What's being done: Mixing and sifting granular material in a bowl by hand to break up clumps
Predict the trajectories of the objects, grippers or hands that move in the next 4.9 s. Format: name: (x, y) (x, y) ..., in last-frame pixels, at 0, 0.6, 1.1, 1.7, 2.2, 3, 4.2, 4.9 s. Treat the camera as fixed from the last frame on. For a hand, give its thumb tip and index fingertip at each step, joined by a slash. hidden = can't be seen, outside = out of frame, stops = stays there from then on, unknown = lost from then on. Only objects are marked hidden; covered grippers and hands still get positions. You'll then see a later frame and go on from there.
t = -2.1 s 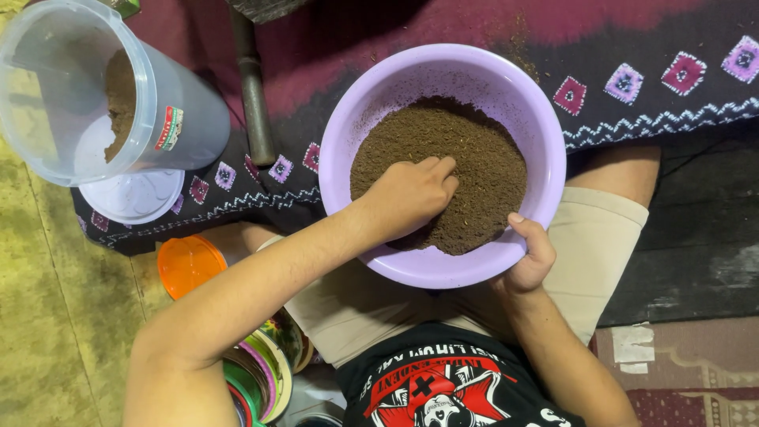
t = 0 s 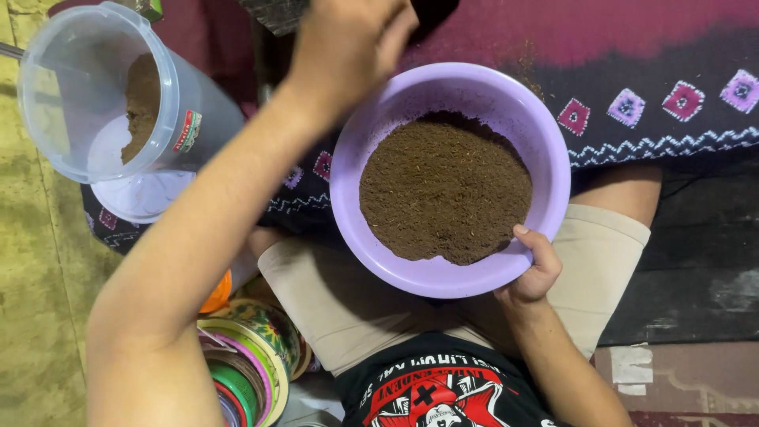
left hand: (417, 18)/(411, 20) (442, 168)/(439, 155) (459, 199)/(452, 189) (410, 149)/(395, 150) (409, 194)/(403, 185) (443, 194)/(430, 186) outside outside
right hand: (512, 225)/(529, 194) (512, 231)/(525, 200) (512, 233)/(526, 206) (508, 231)/(529, 195) (505, 233)/(531, 199) (508, 233)/(526, 201) (515, 214)/(536, 185) (510, 213)/(538, 179)

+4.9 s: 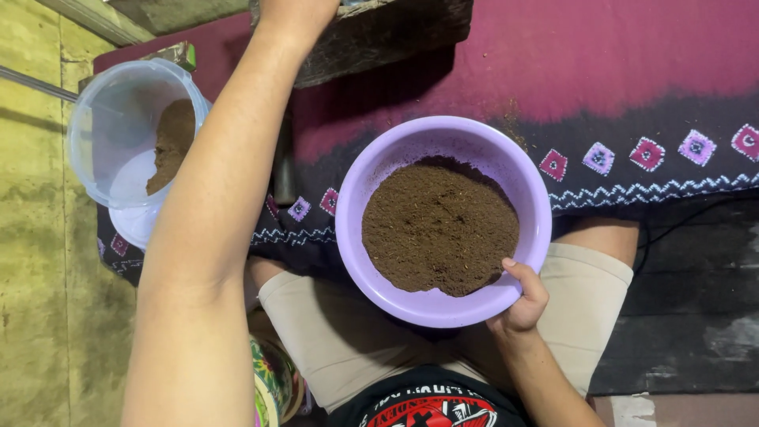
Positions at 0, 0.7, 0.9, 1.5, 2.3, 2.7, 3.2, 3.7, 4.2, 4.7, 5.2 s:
purple plastic bowl of brown powder: (444, 222) (425, 205) (388, 167) (372, 167) (372, 167) (372, 167) (372, 167) (372, 167) (372, 167) (372, 167) (389, 210)
left hand: (357, 7)/(362, 20) (373, 197)/(373, 196) (337, 178)/(357, 173) (364, 150)/(367, 161) (351, 121)/(362, 102) (313, 93)/(321, 73) (420, 175)/(391, 118) (341, 111)/(345, 80) (377, 147)/(356, 107) (351, 171)/(335, 190) (311, 233)/(295, 200)
right hand: (497, 264)/(521, 235) (500, 234)/(517, 209) (468, 178)/(487, 146) (405, 153)/(410, 160) (381, 138)/(375, 104) (365, 153)/(362, 126) (415, 85)/(388, 63) (418, 148)/(388, 134) (399, 126)/(374, 90) (437, 140)/(477, 67) (503, 239)/(529, 139)

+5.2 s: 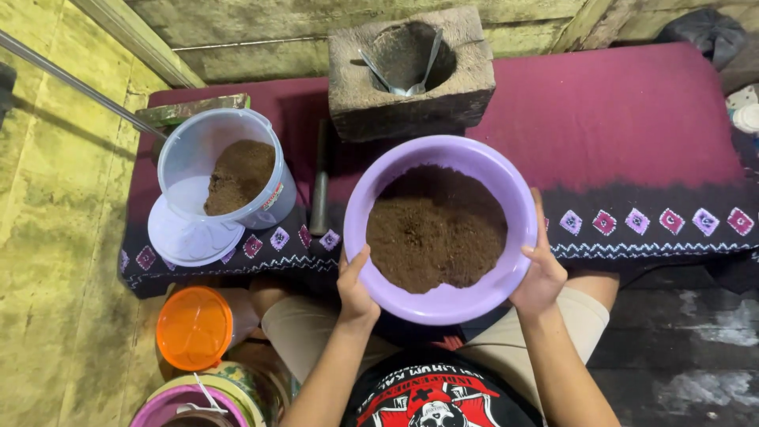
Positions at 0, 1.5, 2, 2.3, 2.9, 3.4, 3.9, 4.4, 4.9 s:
purple plastic bowl of brown powder: (440, 230) (459, 312) (459, 309) (449, 302) (465, 273) (455, 277) stops
left hand: (372, 245)/(353, 222) (396, 347)/(388, 334) (389, 361)/(375, 322) (387, 312)/(368, 274) (449, 311)/(450, 302) (437, 282)/(432, 277) (438, 294)/(436, 288) (429, 291)/(435, 286) (468, 352)/(468, 340)
right hand: (525, 254)/(539, 191) (538, 349)/(529, 331) (540, 344)/(530, 323) (527, 344)/(515, 320) (521, 335)/(519, 318) (519, 336)/(510, 311) (519, 329)/(515, 317) (519, 335)/(509, 306) (516, 331)/(506, 314)

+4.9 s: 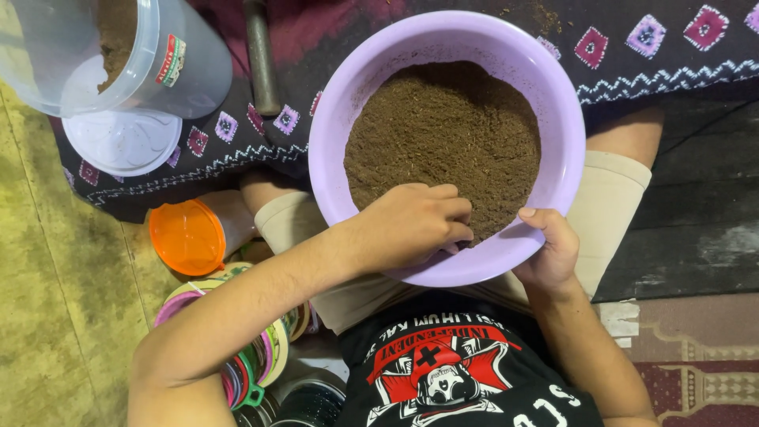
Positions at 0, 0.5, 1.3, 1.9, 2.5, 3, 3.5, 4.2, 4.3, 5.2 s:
purple plastic bowl of brown powder: (447, 148) (443, 150) (446, 153) (449, 152) (454, 148) (447, 148) (445, 149) (443, 144) (444, 142) (461, 126)
left hand: (458, 251)/(459, 234) (454, 220)/(448, 214) (394, 164)/(402, 153) (391, 148)/(387, 147) (378, 160)/(381, 155) (400, 173)/(398, 169) (408, 175)/(404, 168) (389, 109)/(391, 108) (390, 96)/(391, 92) unknown
right hand: (532, 215)/(521, 190) (533, 217)/(520, 184) (535, 213)/(522, 189) (535, 216)/(524, 190) (536, 219)/(528, 183) (534, 218)/(527, 175) (532, 220)/(528, 166) (531, 204)/(529, 173) (532, 201)/(530, 172) (552, 193)/(543, 163)

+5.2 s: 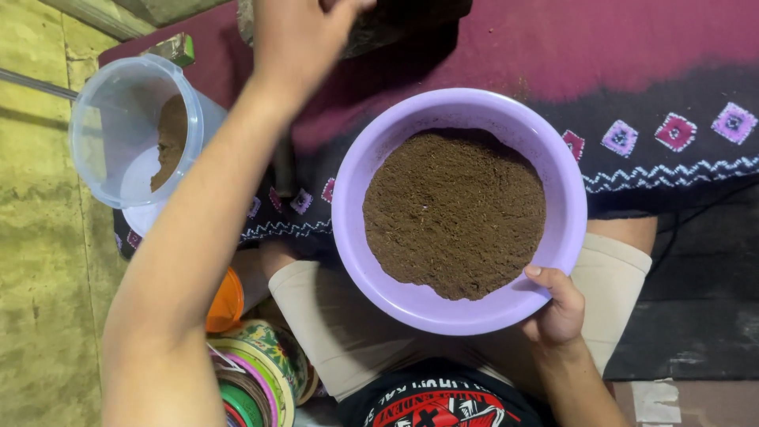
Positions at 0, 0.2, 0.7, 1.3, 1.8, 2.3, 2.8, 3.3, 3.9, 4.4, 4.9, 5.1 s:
purple plastic bowl of brown powder: (459, 211) (467, 215) (433, 251) (454, 243) (458, 239) (452, 249) (450, 246) (444, 215) (433, 220) stops
right hand: (542, 275)/(534, 246) (554, 275)/(543, 247) (525, 305)/(520, 252) (552, 301)/(553, 264) (541, 301)/(553, 289) (547, 294)/(546, 274) (555, 300)/(553, 274) (507, 267)/(527, 234) (499, 270)/(513, 241) (498, 265)/(522, 228) (495, 266)/(518, 232) (495, 267)/(516, 234)

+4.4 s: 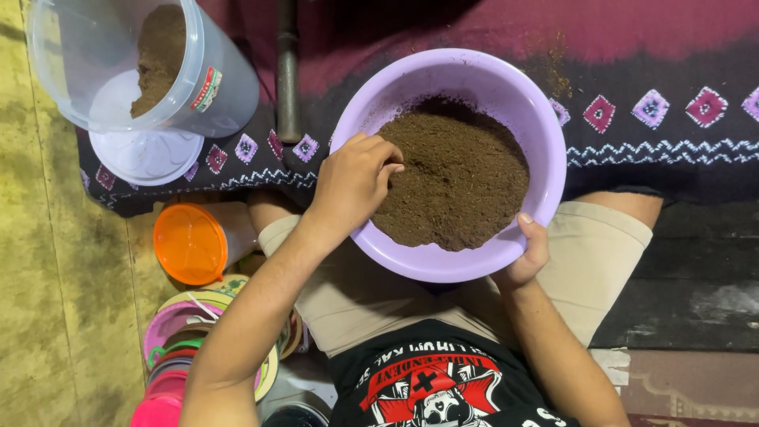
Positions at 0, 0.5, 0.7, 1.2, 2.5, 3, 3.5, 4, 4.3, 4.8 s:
left hand: (395, 168)/(395, 166) (402, 179)/(398, 178) (406, 181)/(393, 176) (398, 186)/(395, 184) (407, 183)/(394, 179) (402, 185)/(391, 183) (408, 200)/(397, 191) (430, 231)/(431, 217) (428, 213)/(419, 208) (404, 204)/(402, 197)
right hand: (511, 216)/(534, 183) (507, 218)/(529, 187) (507, 219)/(528, 188) (509, 217)/(527, 190) (506, 215)/(521, 188) (509, 216)/(519, 187) (510, 214)/(520, 183) (511, 210)/(524, 180) (509, 212)/(518, 181) (518, 221)/(532, 194)

